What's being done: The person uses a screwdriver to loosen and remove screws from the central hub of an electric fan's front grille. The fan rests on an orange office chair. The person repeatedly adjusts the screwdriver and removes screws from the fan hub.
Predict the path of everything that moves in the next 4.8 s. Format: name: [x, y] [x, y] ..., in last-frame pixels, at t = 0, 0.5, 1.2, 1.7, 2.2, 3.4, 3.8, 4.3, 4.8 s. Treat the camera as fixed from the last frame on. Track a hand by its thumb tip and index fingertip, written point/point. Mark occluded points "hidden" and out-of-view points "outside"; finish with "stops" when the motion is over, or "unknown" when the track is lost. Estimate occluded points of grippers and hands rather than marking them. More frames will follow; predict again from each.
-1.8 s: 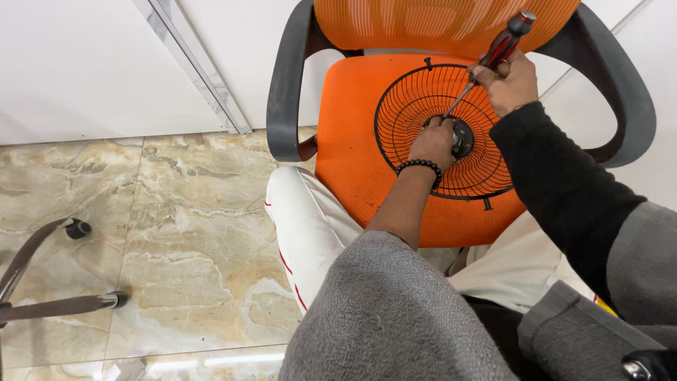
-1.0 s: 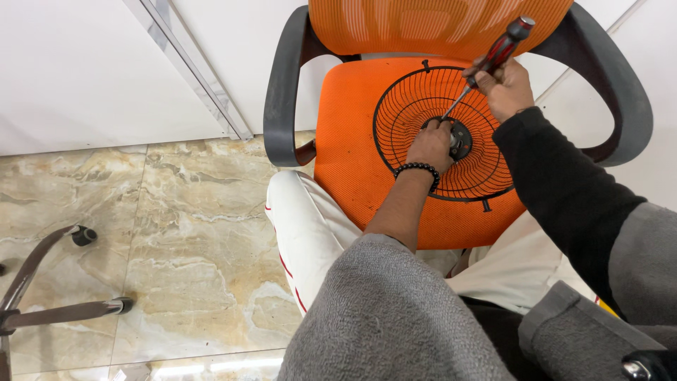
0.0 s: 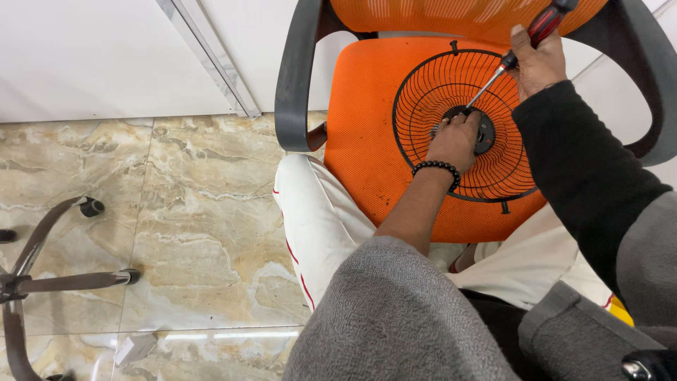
red and black screwdriver: [517, 53] [528, 56] [547, 90] [600, 97] [548, 81] [482, 52] [482, 52] [486, 52] [478, 48]
black wire fan grille: [468, 128] [472, 128] [485, 120] [493, 112] [443, 121] [434, 121] stops
left hand: [464, 150]/[476, 113] [468, 151]/[478, 115] [504, 117]/[489, 118] [513, 119]/[503, 104] [464, 118]/[456, 111] [435, 144]/[436, 109] stops
right hand: [519, 33]/[527, 29] [530, 33]/[531, 35] [545, 89]/[542, 80] [601, 93]/[596, 85] [552, 75]/[543, 70] [489, 45]/[502, 19] [487, 46]/[501, 26] [485, 49]/[499, 33] [475, 46]/[481, 30]

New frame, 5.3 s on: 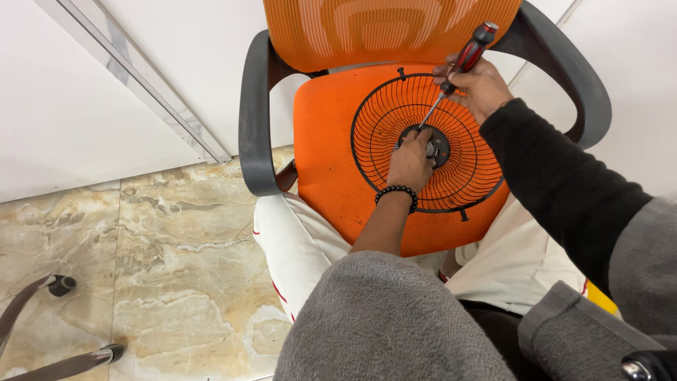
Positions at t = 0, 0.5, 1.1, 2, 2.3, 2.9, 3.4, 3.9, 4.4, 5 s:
red and black screwdriver: [455, 77] [451, 74] [455, 76] [455, 74] [459, 73] [453, 77] [467, 74] [461, 90] [463, 93] [452, 102]
black wire fan grille: [425, 145] [427, 145] [426, 145] [427, 144] [428, 146] [428, 145] [425, 142] [413, 135] [417, 137] [421, 140]
left hand: [430, 165]/[428, 132] [431, 166]/[429, 134] [431, 166]/[430, 135] [431, 164]/[430, 134] [429, 166]/[432, 133] [427, 160]/[436, 130] [399, 134]/[397, 119] [416, 151]/[410, 133] [427, 153]/[423, 147] [432, 148]/[423, 146]
right hand: [450, 77]/[451, 65] [447, 76]/[450, 64] [437, 77]/[457, 62] [443, 70]/[458, 64] [458, 67]/[457, 59] [439, 73]/[458, 68] [456, 74]/[459, 70] [452, 89]/[456, 83] [452, 98]/[456, 87] [440, 115]/[441, 93]

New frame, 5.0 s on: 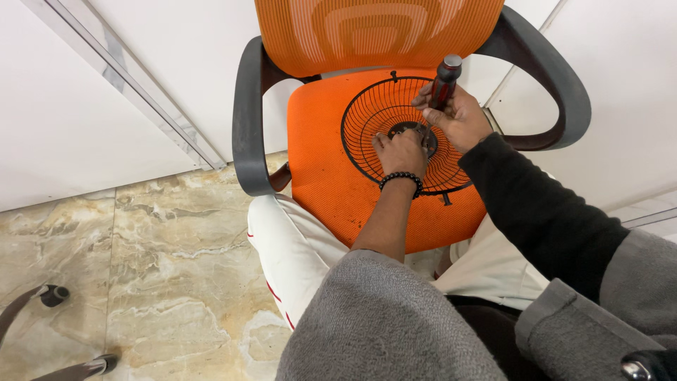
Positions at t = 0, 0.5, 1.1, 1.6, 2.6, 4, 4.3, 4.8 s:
left hand: [421, 147]/[413, 146] [431, 145]/[426, 141] [429, 147]/[432, 139] [430, 149]/[434, 145] [419, 150]/[424, 140] [433, 144]/[434, 138] stops
right hand: [427, 114]/[427, 93] [418, 113]/[429, 87] [426, 113]/[428, 94] [432, 109]/[440, 87] [418, 116]/[428, 93] [432, 115]/[446, 89] stops

